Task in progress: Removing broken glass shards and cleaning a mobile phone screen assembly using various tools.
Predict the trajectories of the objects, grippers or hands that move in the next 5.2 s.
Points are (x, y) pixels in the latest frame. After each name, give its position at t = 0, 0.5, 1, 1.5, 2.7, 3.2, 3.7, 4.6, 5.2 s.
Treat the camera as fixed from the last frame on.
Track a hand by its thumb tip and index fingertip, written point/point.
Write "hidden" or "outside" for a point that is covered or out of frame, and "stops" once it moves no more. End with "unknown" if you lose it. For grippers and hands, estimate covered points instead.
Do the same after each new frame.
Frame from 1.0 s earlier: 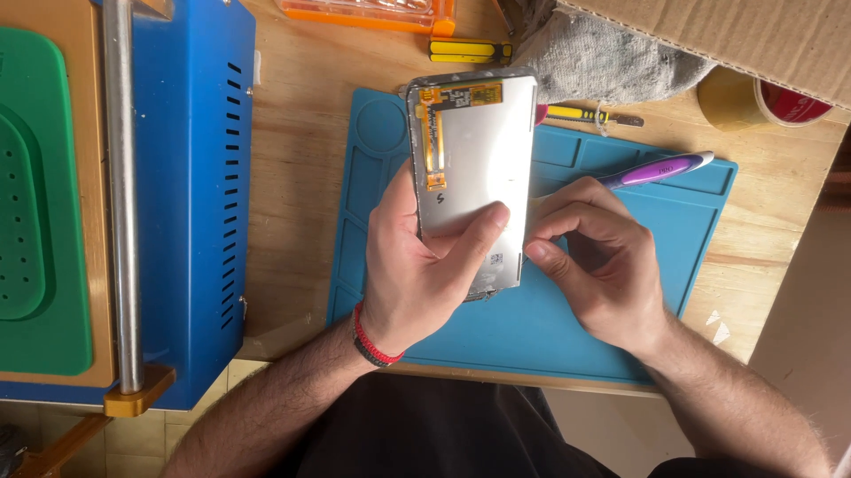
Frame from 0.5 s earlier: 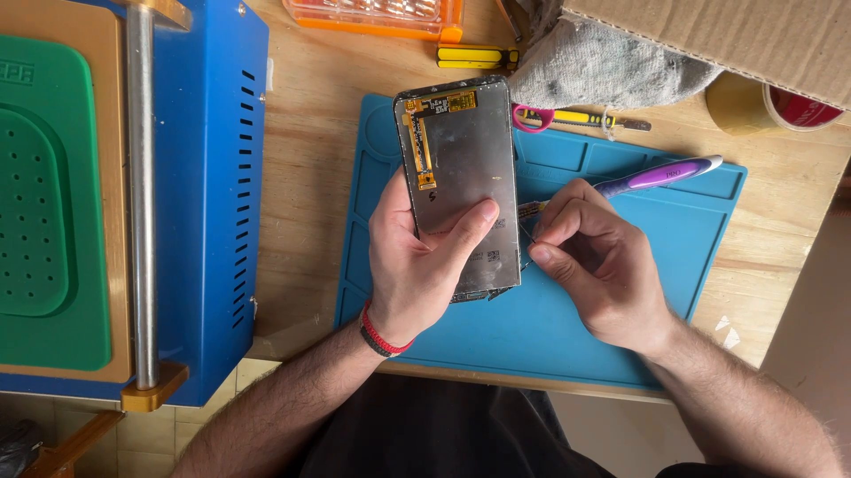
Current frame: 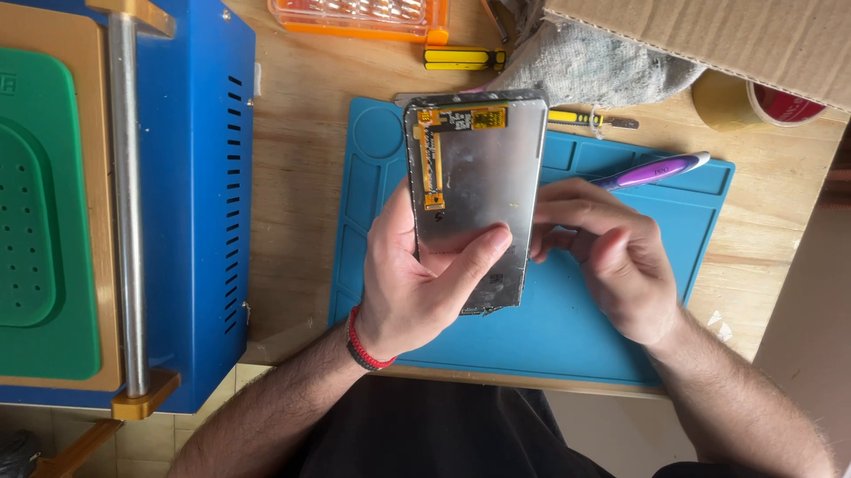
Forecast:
phone screen assembly with orange flex cable: (473, 199) (487, 202) (424, 180) (346, 140) (454, 171) (437, 160) (430, 154) (438, 160) (433, 161)
thin black adhesive strip with glass shard: (510, 260) (508, 261) (505, 262) (486, 255) (550, 269) (531, 265) (530, 266) stops
left hand: (501, 233)/(471, 183) (510, 229)/(483, 184) (460, 216)/(424, 159) (397, 166)/(330, 113) (486, 171)/(462, 128) (465, 165)/(427, 124) (477, 175)/(423, 126) (484, 172)/(431, 125) (479, 170)/(431, 132)
right hand: (611, 239)/(530, 223) (537, 246)/(532, 249) (527, 238)/(518, 228) (568, 259)/(564, 265) (543, 278)/(548, 278) (539, 277)/(534, 268) (582, 306)/(536, 230) (538, 269)/(543, 261) (538, 272)/(547, 270)

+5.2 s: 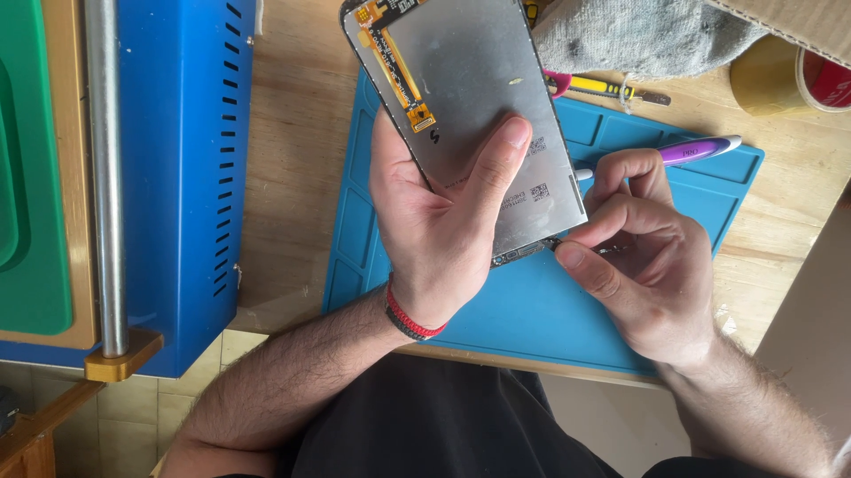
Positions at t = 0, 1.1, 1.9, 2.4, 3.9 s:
phone screen assembly with orange flex cable: (465, 117) (480, 106) (455, 108) (484, 120) (503, 152)
thin black adhesive strip with glass shard: (558, 243) (588, 196) (565, 125) (566, 115) hidden
left hand: (518, 129)/(465, 83) (520, 131)/(481, 70) (500, 129)/(461, 59) (523, 156)/(488, 84) (534, 204)/(495, 126)
right hand: (562, 251)/(571, 249) (610, 185)/(620, 179) (605, 133)/(646, 138) (595, 198)/(597, 192) (549, 278)/(543, 270)

